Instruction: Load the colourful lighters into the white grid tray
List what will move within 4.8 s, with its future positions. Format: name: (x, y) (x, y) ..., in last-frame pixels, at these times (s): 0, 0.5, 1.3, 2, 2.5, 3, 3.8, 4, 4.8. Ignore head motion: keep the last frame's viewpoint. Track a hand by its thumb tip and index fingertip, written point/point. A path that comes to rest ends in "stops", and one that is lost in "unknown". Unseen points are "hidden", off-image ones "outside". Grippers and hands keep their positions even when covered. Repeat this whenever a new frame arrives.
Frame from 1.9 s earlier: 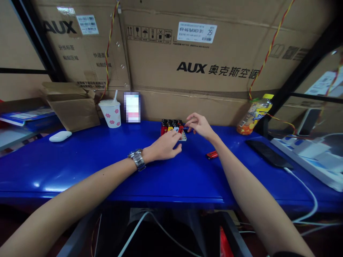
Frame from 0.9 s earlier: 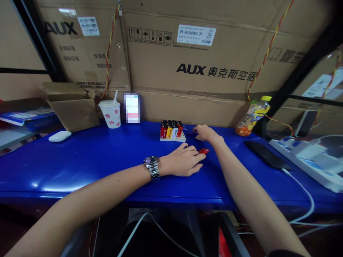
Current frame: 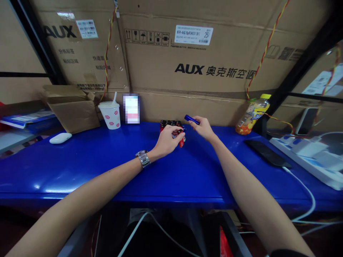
white grid tray: (173, 138) (173, 138) (173, 138) (173, 138) (173, 138) (173, 138) (181, 139) stops
red lighter: (181, 139) (178, 131) (176, 132) (175, 131) (174, 131) (182, 132) stops
blue lighter: (192, 120) (195, 119) (198, 119) (194, 120) (184, 122) (186, 122) (185, 124) stops
left hand: (184, 133)/(183, 132) (182, 131)/(183, 128) (185, 134)/(176, 139) (181, 137)/(176, 138) (179, 135)/(174, 137) (186, 132)/(184, 130) (180, 131)/(178, 126) (180, 130)/(179, 126) (176, 130)/(182, 127)
right hand: (189, 121)/(190, 122) (190, 113)/(192, 120) (189, 117)/(198, 121) (183, 123)/(193, 124) (180, 121)/(182, 126) (181, 121)/(188, 127) (184, 124)/(187, 128) (183, 125)/(185, 129) (184, 128)/(181, 130)

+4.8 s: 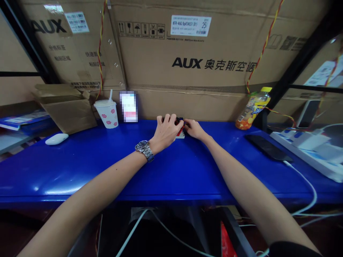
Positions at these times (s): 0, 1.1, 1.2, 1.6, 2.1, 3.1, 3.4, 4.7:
white grid tray: (180, 136) (169, 136) (164, 136) (148, 136) (164, 129) stops
red lighter: (179, 130) (170, 131) (164, 131) (148, 131) (165, 124) (167, 124) stops
blue lighter: (182, 121) (174, 123) (168, 124) (153, 123) (169, 118) (173, 118) stops
blue lighter: hidden hidden hidden hidden hidden (176, 140) (175, 138) (186, 126)
blue lighter: hidden hidden hidden hidden hidden (159, 137) (155, 132) (153, 128)
left hand: (175, 127)/(180, 124) (165, 132)/(169, 122) (160, 133)/(164, 122) (144, 131)/(147, 123) (160, 126)/(163, 117) (161, 138)/(162, 136) (160, 133)/(159, 134) (162, 123)/(157, 131)
right hand: (183, 125)/(180, 126) (183, 125)/(175, 119) (181, 122)/(174, 118) (160, 126)/(161, 121) (172, 139)/(168, 133) (178, 143)/(172, 140) (175, 140)/(172, 138) (177, 126)/(186, 131)

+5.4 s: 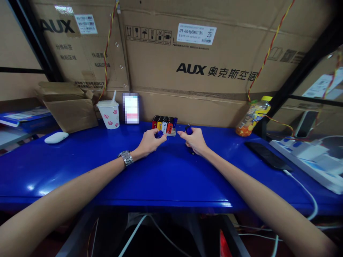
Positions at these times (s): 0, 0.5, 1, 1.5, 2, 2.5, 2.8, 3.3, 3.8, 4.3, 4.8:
blue lighter: (189, 131) (186, 128) (178, 122) (174, 124) (174, 123) hidden hidden hidden hidden hidden hidden
blue lighter: (159, 134) (160, 134) (160, 135) (161, 135) (168, 127) (176, 126) (174, 126) (174, 126) hidden hidden hidden
blue lighter: hidden (189, 145) (189, 145) (189, 145) (189, 145) (189, 145) (189, 145) (185, 140) (171, 136) (170, 133) (175, 130)
blue lighter: hidden (192, 151) (192, 151) (192, 151) (192, 151) (192, 151) (192, 151) (181, 145) (167, 140) (160, 132) (157, 131)
left hand: (167, 136)/(163, 138) (164, 140)/(160, 139) (164, 140)/(162, 139) (164, 140)/(162, 139) (165, 140)/(164, 136) (165, 142)/(165, 139) (165, 142)/(165, 139) (166, 143)/(166, 140) (168, 134)/(164, 144) (162, 133)/(161, 136) (163, 130)/(161, 136)
right hand: (176, 131)/(189, 135) (184, 121)/(181, 124) (175, 121)/(178, 121) (175, 123)/(175, 122) (173, 120)/(175, 125) (177, 123)/(176, 123) (182, 127)/(176, 120) (191, 148)/(184, 146) (169, 140)/(168, 137) (165, 138)/(166, 134) (172, 122)/(176, 135)

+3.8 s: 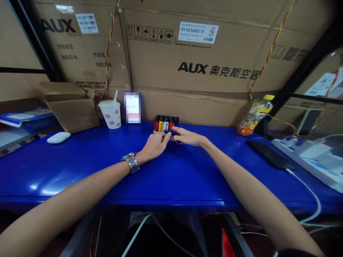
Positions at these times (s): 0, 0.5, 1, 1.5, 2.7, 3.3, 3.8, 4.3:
blue lighter: (174, 136) (172, 133) (178, 129) (181, 127) (178, 125) stops
blue lighter: (170, 139) (163, 131) (160, 131) (160, 135) (162, 135) (162, 135) (164, 133) (181, 125)
left hand: (171, 134)/(166, 143) (165, 133)/(163, 135) (166, 129)/(164, 136) (168, 135)/(162, 142) (166, 139)/(161, 142) (165, 139)/(161, 141) (167, 140)/(164, 133) (167, 140)/(163, 131)
right hand: (171, 140)/(170, 136) (168, 138)/(168, 134) (174, 121)/(179, 134) (181, 118)/(179, 131) (178, 120)/(178, 125) (179, 123)/(179, 120) (163, 131)/(167, 134) (183, 121)/(186, 125)

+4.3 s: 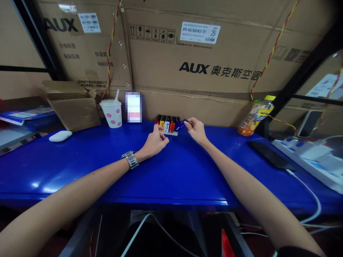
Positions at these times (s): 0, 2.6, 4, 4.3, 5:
white grid tray: (169, 133) (173, 142) (182, 128) (182, 131) (183, 127)
left hand: (167, 140)/(164, 131) (189, 127)/(189, 121) (170, 125)/(173, 130) unknown
right hand: (184, 121)/(187, 125) (191, 120)/(183, 124) (176, 119)/(175, 122) (171, 125)/(174, 124) (175, 120)/(177, 122)

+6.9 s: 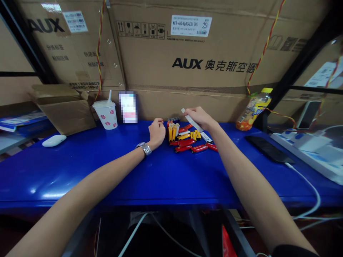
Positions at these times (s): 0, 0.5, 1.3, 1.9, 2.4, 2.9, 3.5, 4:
white grid tray: (192, 121) (199, 122) (185, 124) (176, 125) (174, 135) (160, 135) (174, 133) (171, 135)
yellow lighter: hidden hidden (155, 145) (157, 145) (153, 151) (149, 155) stops
yellow lighter: hidden hidden (160, 141) (145, 146) stops
left hand: (160, 124)/(165, 120) (191, 132)/(188, 129) (165, 133)/(164, 129) (164, 135)/(158, 138) (174, 145)/(166, 133) (157, 140)/(156, 133) (170, 140)/(174, 127) (166, 142)/(172, 127)
right hand: (185, 112)/(185, 118) (193, 112)/(194, 115) (182, 116)/(174, 117) (180, 123)/(181, 114) (177, 123)/(173, 122) (185, 128)/(178, 127) (191, 130)/(184, 130) (194, 138)/(187, 135)

